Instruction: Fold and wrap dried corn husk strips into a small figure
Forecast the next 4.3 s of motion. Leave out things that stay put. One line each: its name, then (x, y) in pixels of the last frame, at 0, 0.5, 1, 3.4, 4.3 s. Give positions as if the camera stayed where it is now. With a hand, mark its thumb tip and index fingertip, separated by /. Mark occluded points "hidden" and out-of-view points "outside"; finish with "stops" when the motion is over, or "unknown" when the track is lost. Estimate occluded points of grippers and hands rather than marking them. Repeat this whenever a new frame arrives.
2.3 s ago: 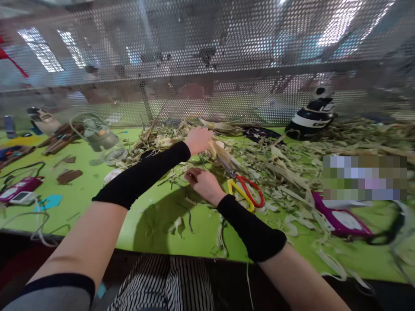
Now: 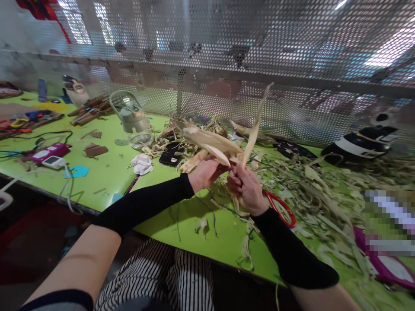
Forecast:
tan dried corn husk: (209, 142) (212, 140) (211, 133) (223, 164) (177, 138)
narrow corn husk strip: (255, 128) (258, 129) (237, 130) hidden (222, 161)
left hand: (230, 156)/(228, 153) (227, 154)/(231, 154) (230, 144)/(234, 141) (225, 179)/(228, 181) (168, 125)/(175, 125)
right hand: (236, 161)/(234, 174) (230, 168)/(233, 181) (222, 167)/(228, 176) (223, 166)/(218, 171) (226, 169)/(233, 173)

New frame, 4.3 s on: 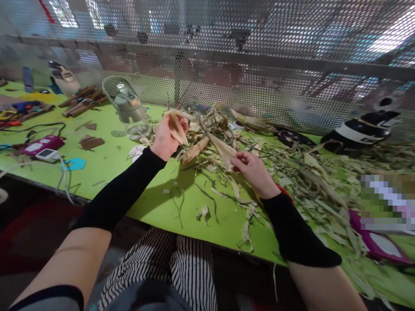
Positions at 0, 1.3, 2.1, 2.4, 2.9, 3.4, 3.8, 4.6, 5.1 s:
broad pale corn husk: hidden outside (221, 148) (218, 146) (216, 142) (227, 149) (226, 153) (229, 151) (234, 173)
tan dried corn husk: (177, 126) (200, 147) (209, 176) (209, 176) (209, 176) (209, 176) (209, 176) (209, 176) hidden
left hand: (167, 114)/(174, 113) (202, 147)/(205, 147) (216, 148)/(213, 143) (218, 149)/(213, 147) (209, 143)/(210, 144) (220, 157)/(218, 157) (216, 152)/(214, 158) (217, 149)/(217, 154) (232, 166)/(224, 179)
right hand: (227, 158)/(234, 161) (387, 130)/(373, 153) (227, 154)/(230, 162) (217, 160)/(222, 166) (214, 164)/(221, 166) (216, 161)/(226, 161) (228, 157)/(232, 162) (232, 152)/(233, 159) (243, 146)/(237, 157)

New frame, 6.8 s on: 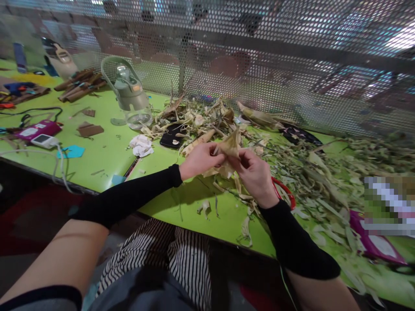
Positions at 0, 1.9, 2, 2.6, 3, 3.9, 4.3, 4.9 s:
broad pale corn husk: (231, 149) (233, 161) (231, 158) (226, 142) (229, 145) (224, 139) (222, 135) (219, 138)
left hand: (222, 157)/(218, 159) (233, 160)/(225, 169) (228, 154)/(226, 164) (223, 139)/(226, 146) (225, 141)/(235, 145) (219, 142)/(225, 142) (217, 136)/(223, 138) (215, 138)/(219, 138)
right hand: (224, 155)/(228, 158) (223, 160)/(229, 168) (219, 163)/(226, 165) (225, 159)/(229, 155) (229, 156)/(225, 158) (222, 164)/(226, 162) (228, 155)/(219, 163) (218, 165)/(223, 161)

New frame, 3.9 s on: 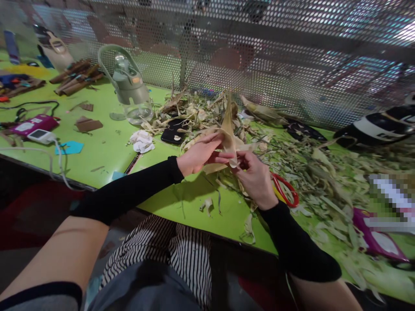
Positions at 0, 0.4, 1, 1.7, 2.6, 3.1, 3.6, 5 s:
broad pale corn husk: (228, 135) (226, 131) (223, 133) (225, 136) (218, 136) (221, 133) (221, 131) (237, 159)
left hand: (223, 138)/(229, 138) (221, 132)/(227, 133) (218, 134)/(223, 134) (220, 138)/(226, 142) (215, 137)/(218, 139) (225, 140)/(222, 143) (221, 139)/(223, 141) (236, 168)/(233, 165)
right hand: (226, 161)/(229, 158) (233, 152)/(222, 159) (221, 162)/(226, 158) (220, 164)/(218, 160) (223, 165)/(229, 167) (223, 169)/(228, 171) (218, 169)/(228, 170) (234, 156)/(236, 156)

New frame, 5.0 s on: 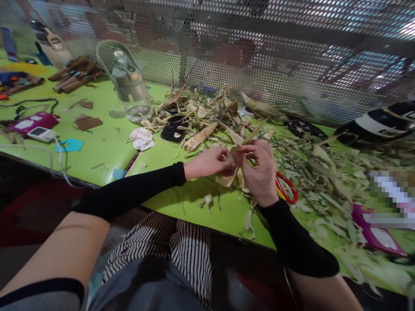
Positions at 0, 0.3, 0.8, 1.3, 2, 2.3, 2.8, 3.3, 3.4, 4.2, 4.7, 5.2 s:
broad pale corn husk: (237, 155) (237, 153) (239, 154) (239, 148) (232, 146) (227, 149) (240, 152) (231, 141) (223, 136) (223, 131) (219, 129) (224, 131)
left hand: (236, 165)/(233, 162) (237, 161)/(231, 162) (234, 157)/(231, 161) (237, 158)/(234, 160) (233, 159)/(234, 160) (227, 157)/(235, 158) (237, 158)/(233, 161) (236, 151)/(234, 151) (227, 139)/(224, 139) (226, 140)/(225, 140) (223, 137)/(222, 136) unknown
right hand: (234, 152)/(236, 153) (236, 151)/(241, 153) (243, 147)/(254, 152) (233, 150)/(241, 153) (225, 156)/(231, 152) (225, 156)/(227, 152) (236, 148)/(247, 152) (237, 149)/(239, 148) (230, 152)/(233, 148) (222, 156)/(229, 164) (229, 153)/(225, 158) (222, 156)/(234, 167)

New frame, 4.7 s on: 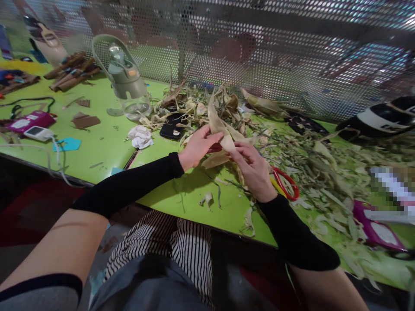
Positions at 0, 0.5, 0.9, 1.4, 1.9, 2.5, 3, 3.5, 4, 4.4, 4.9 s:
broad pale corn husk: (219, 126) (224, 128) (223, 127) (212, 129) (211, 128) (212, 130) (214, 132) (217, 138) (216, 131) (219, 130) (238, 140)
right hand: (229, 150)/(225, 156) (222, 154)/(234, 165) (230, 148)/(225, 157) (229, 149)/(227, 158) (229, 151)/(236, 147) (227, 151)/(235, 155) (230, 149)/(238, 154) (232, 149)/(237, 148) (226, 152)/(233, 150) stops

